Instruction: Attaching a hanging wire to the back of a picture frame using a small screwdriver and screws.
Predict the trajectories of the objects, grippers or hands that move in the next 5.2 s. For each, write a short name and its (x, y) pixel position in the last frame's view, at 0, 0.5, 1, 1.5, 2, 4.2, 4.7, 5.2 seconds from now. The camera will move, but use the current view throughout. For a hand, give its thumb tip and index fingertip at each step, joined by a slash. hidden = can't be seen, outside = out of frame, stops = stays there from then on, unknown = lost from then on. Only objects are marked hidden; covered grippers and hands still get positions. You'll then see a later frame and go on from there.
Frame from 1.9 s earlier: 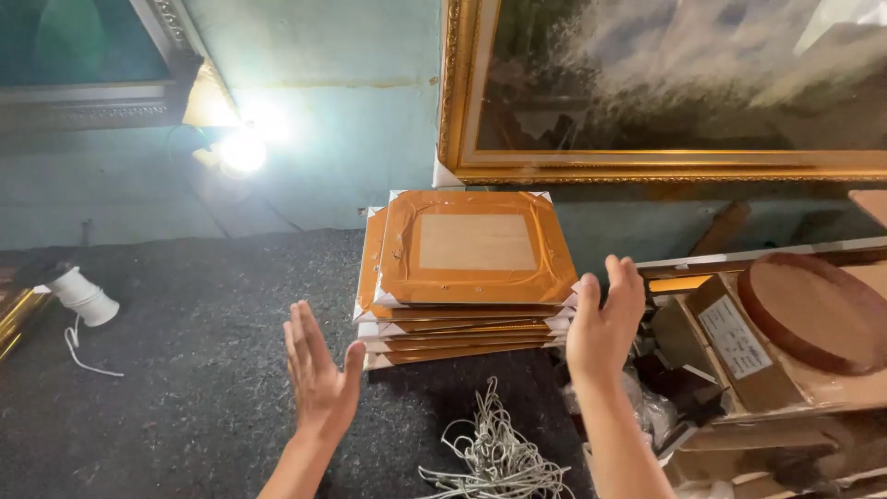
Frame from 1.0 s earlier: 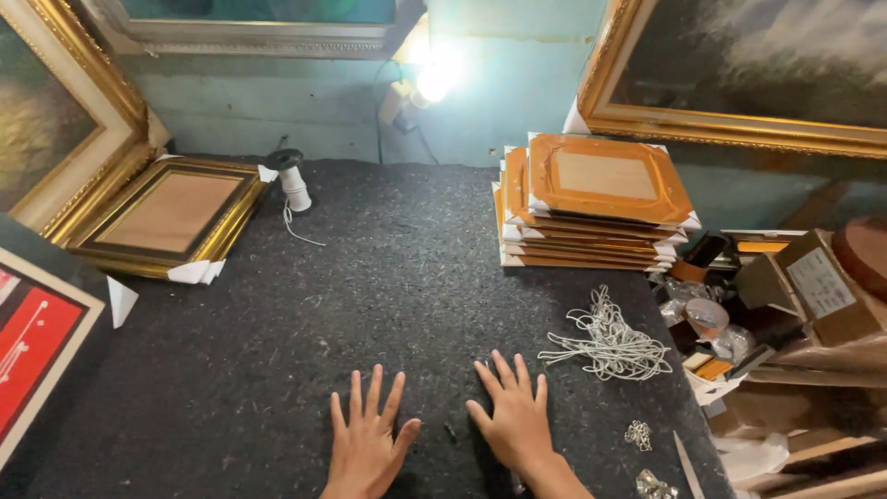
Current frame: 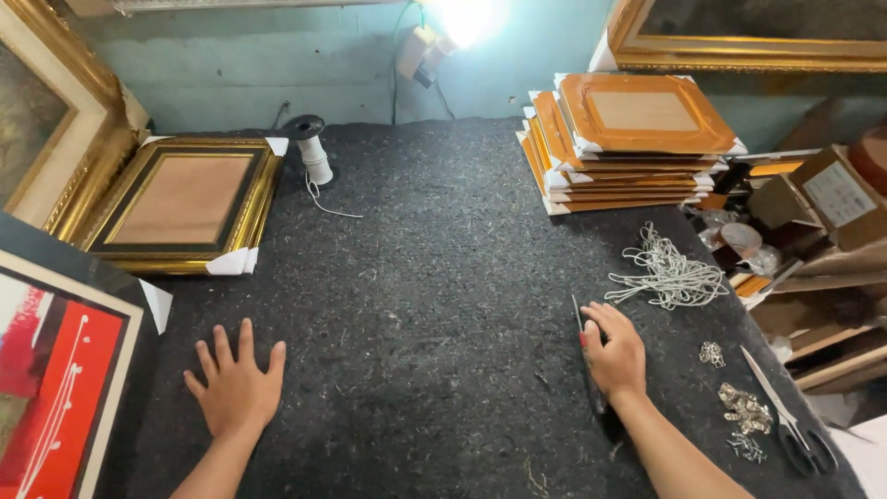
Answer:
gold and black picture frame with orange taped back: (183, 198) (183, 198) (183, 198) (183, 198) (183, 198) (181, 187) (167, 158) (235, 114)
left hand: (281, 342)/(245, 324) (275, 345)/(243, 325) (293, 355)/(271, 311) (291, 351)/(281, 329) (290, 350)/(281, 329) (185, 225)/(202, 245) (164, 174)/(165, 193) (242, 207)/(230, 193)
right hand: (591, 324)/(583, 311) (595, 324)/(583, 316) (594, 316)/(615, 286) stops

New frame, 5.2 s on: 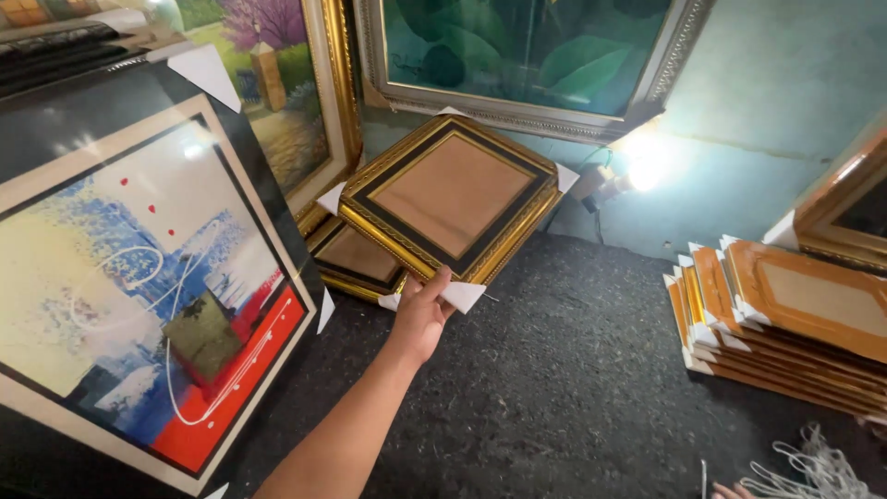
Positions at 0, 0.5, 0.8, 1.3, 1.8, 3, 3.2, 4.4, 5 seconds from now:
gold and black picture frame with orange taped back: (450, 197) (675, 365) (834, 466) outside (642, 480) (602, 469) stops
white hanging cord: hidden hidden hidden hidden (595, 461) (567, 472) stops
left hand: (448, 268)/(435, 253) (587, 455)/(577, 406) outside/(662, 498) outside outside outside outside outside outside

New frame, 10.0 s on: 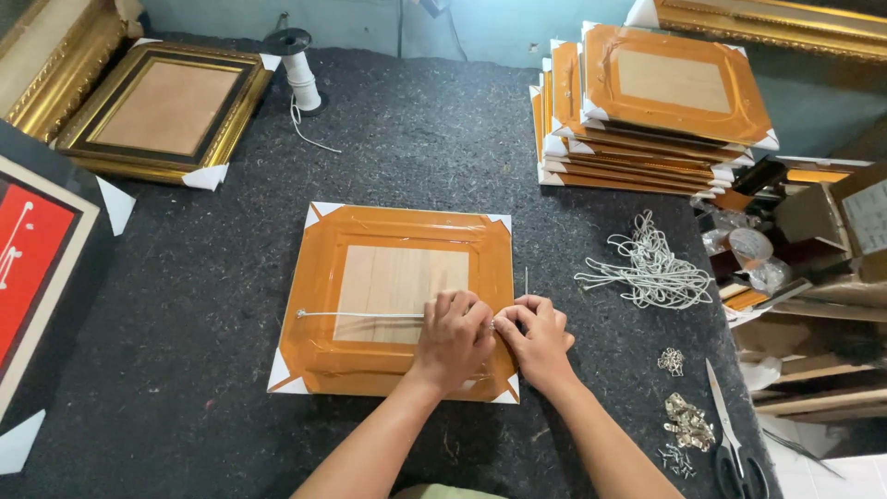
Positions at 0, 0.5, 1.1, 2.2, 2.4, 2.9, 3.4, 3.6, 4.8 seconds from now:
right hand: (498, 318)/(500, 327) (499, 322)/(499, 324) (499, 320)/(499, 323) (498, 327)/(496, 321) (504, 318)/(498, 320) (494, 331)/(499, 323) (497, 333)/(497, 326) (498, 331)/(498, 325) (503, 336)/(523, 333)

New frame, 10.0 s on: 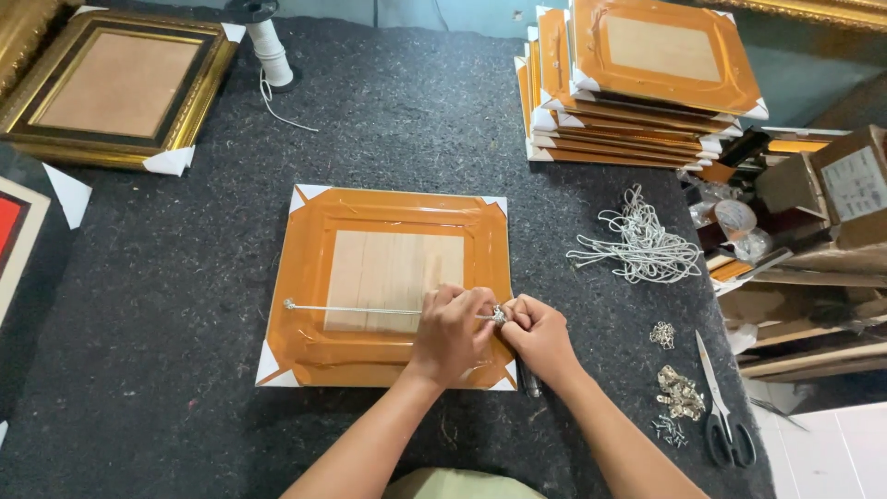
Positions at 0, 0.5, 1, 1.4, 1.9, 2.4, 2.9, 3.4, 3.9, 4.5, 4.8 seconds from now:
right hand: (507, 331)/(525, 334) (503, 326)/(517, 320) (514, 317)/(519, 304) (493, 326)/(500, 313) (511, 331)/(527, 335) (497, 324)/(508, 317) (509, 331)/(528, 332) (504, 323)/(516, 320) (503, 316)/(520, 314) (501, 321)/(519, 311) (499, 325)/(525, 317)

